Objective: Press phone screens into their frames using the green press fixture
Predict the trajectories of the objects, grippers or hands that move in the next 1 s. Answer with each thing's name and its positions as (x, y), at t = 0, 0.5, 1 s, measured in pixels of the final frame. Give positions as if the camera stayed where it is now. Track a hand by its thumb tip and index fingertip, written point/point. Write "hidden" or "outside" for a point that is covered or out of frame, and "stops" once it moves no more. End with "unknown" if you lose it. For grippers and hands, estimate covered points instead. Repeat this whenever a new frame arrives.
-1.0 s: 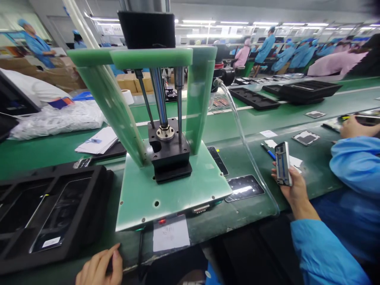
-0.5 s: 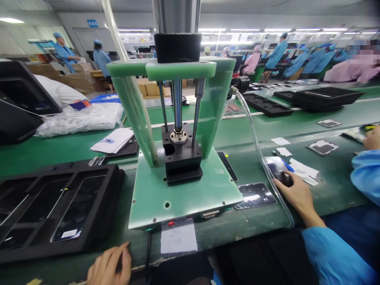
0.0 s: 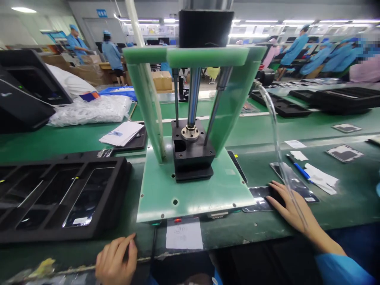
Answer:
right hand: (271, 196)/(271, 185) (271, 205)/(263, 185) (266, 202)/(266, 184)

